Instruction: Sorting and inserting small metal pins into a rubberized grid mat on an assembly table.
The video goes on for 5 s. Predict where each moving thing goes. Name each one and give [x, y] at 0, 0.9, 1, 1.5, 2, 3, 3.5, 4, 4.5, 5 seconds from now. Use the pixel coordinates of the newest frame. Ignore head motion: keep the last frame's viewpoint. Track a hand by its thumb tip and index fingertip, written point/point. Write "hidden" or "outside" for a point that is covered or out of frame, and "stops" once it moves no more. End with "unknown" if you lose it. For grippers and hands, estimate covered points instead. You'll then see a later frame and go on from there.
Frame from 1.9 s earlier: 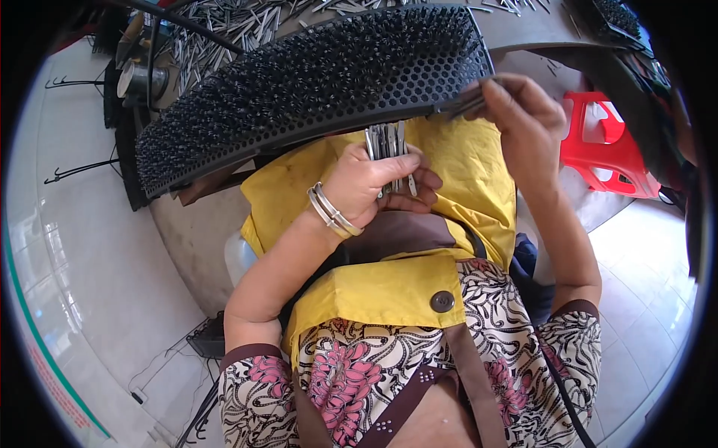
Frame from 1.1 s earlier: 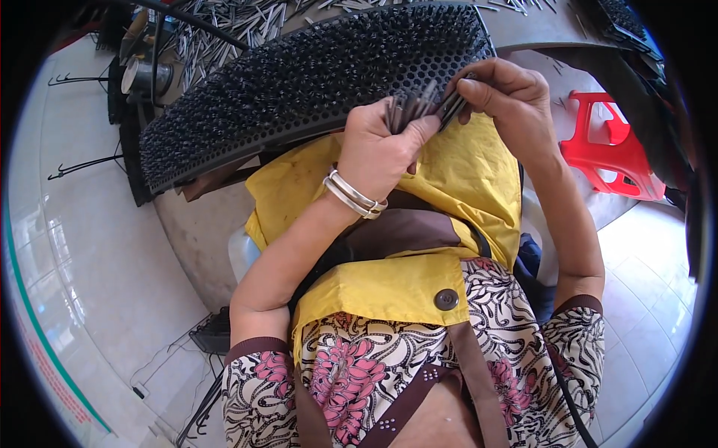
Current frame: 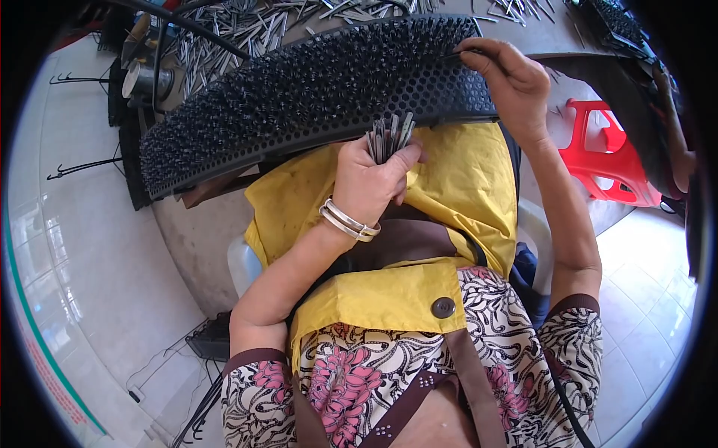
bundle of metal pins: [388, 139] [399, 145] [398, 145] [395, 144] [396, 145] [408, 158] [407, 152] [421, 141] [413, 147] [418, 147]
small bunch of metal pins: [451, 54] [446, 60] [444, 62] [441, 60] [437, 51] hidden hidden hidden hidden hidden
left hand: [417, 148]/[416, 156] [425, 154]/[423, 165] [425, 154]/[423, 165] [422, 154]/[423, 162] [424, 152]/[421, 162] [430, 168]/[437, 163] [431, 160]/[439, 155] [449, 149]/[455, 146] [430, 146]/[436, 147] [438, 148]/[439, 145]
right hand: [473, 57]/[466, 47] [466, 62]/[459, 54] [464, 63]/[457, 54] [450, 58]/[453, 48] [444, 52]/[445, 40] [435, 57]/[446, 53] [461, 58]/[453, 48] [455, 123]/[452, 115] [495, 50]/[501, 46] [460, 100]/[460, 83]

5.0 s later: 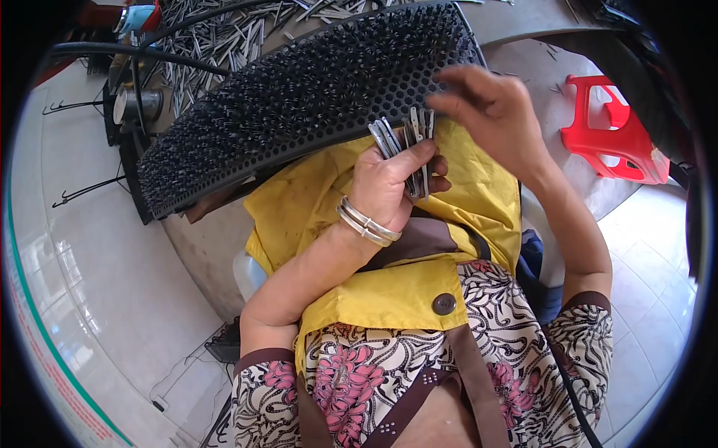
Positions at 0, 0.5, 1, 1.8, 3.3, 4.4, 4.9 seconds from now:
bundle of metal pins: [407, 144] [405, 150] [404, 158] [382, 169] [389, 162] [399, 167] [380, 158]
left hand: [427, 143]/[428, 140] [425, 150]/[431, 140] [432, 159]/[433, 149] [406, 163]/[414, 155] [411, 170]/[427, 161] [417, 174]/[427, 170] [404, 158]/[418, 154]
right hand: [446, 91]/[444, 74] [496, 45]/[501, 29] [461, 69]/[455, 55] [445, 81]/[445, 70] [410, 118]/[405, 114] [389, 37]/[385, 27] [405, 134]/[405, 132]

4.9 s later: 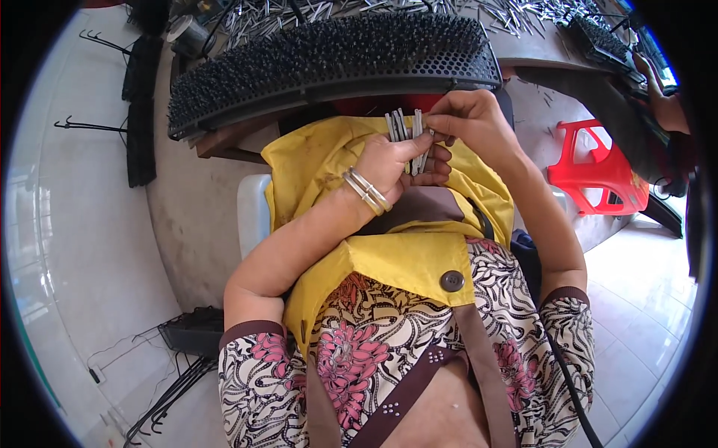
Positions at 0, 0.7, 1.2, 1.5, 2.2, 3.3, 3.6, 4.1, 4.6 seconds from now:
bundle of metal pins: [406, 134] [406, 139] [401, 130] [407, 141] [413, 133] [414, 138] [427, 124] [431, 135] [431, 139]
small bunch of metal pins: hidden hidden hidden hidden [443, 141] [441, 153] [461, 144] [503, 71] [489, 69]
metal pin: hidden hidden hidden hidden hidden hidden [452, 121] [457, 131] [457, 135]
left hand: [428, 137]/[438, 139] [421, 131]/[436, 140] [412, 120]/[431, 124] [418, 127]/[437, 130] [435, 144]/[440, 153] [437, 152]/[434, 156] [447, 138]/[445, 145] [456, 149]/[453, 158] [455, 153]/[455, 163]
right hand: [432, 118]/[431, 118] [441, 41]/[441, 34] [439, 157]/[428, 133] [433, 160]/[426, 137] [447, 126]/[443, 127] [452, 134]/[448, 130] [482, 126]/[479, 123] [522, 69]/[522, 61] [506, 68]/[505, 59]

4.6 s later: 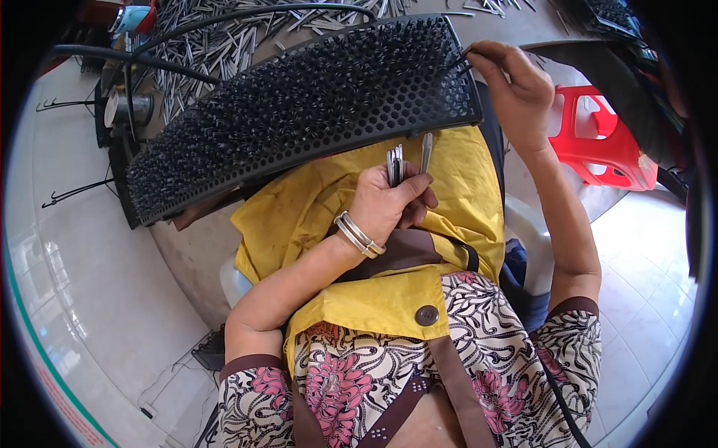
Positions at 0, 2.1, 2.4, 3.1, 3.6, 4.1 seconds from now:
bundle of metal pins: [396, 165] [400, 154] [400, 154] [404, 147] [385, 162] [410, 164]
metal pin: [426, 153] [441, 136] [440, 137] [466, 100] hidden hidden
left hand: [425, 177]/[427, 187] [437, 161]/[442, 170] [436, 162]/[442, 172] [431, 150]/[442, 156] [411, 157]/[422, 159] [433, 163]/[447, 169]
right hand: [477, 59]/[474, 48] [475, 70]/[475, 59] [470, 58]/[473, 54] [478, 87]/[475, 76] [462, 67]/[459, 57] [446, 136]/[441, 125]

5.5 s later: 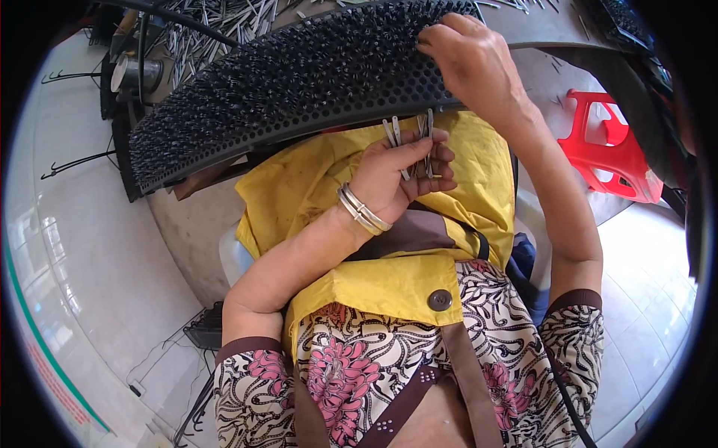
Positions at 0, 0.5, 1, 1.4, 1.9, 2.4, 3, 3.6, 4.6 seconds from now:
bundle of metal pins: [411, 140] [413, 139] [408, 134] [410, 133] [405, 132] [407, 141] [413, 153] stops
pair of metal pins: hidden hidden hidden hidden [432, 136] [468, 100] [502, 67] [492, 67] [475, 61]
left hand: [429, 141]/[443, 138] [431, 138]/[448, 135] [425, 124]/[447, 123] [422, 119]/[444, 122] [417, 123]/[444, 124] [423, 123]/[453, 132] [430, 137]/[454, 148] stops
right hand: [428, 46]/[425, 33] [436, 117]/[433, 107] [475, 38]/[479, 27] [453, 74]/[441, 52] [444, 185]/[431, 155] [481, 121]/[481, 103] [531, 68]/[530, 60] [514, 73]/[513, 61] [491, 64]/[493, 55]

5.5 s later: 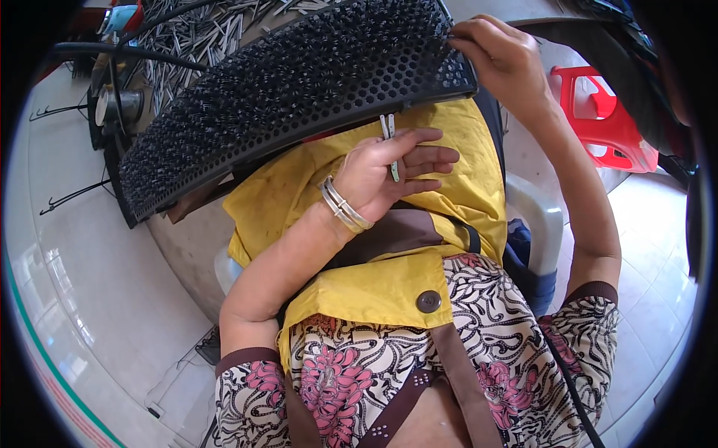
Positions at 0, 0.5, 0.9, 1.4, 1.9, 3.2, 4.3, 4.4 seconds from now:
bundle of metal pins: [392, 147] [398, 143] [413, 164] [399, 148] [396, 140] hidden hidden hidden
left hand: [412, 130]/[438, 137] [419, 128]/[456, 135] [430, 153]/[465, 154] [414, 127]/[453, 136] [405, 107]/[450, 120] [404, 118]/[448, 128] outside outside
right hand: [455, 46]/[456, 35] [442, 102]/[440, 86] [425, 136]/[420, 120] [463, 25]/[464, 15] [433, 65]/[419, 50] [435, 54]/[427, 43] [504, 170]/[514, 146] [506, 172]/[514, 147]

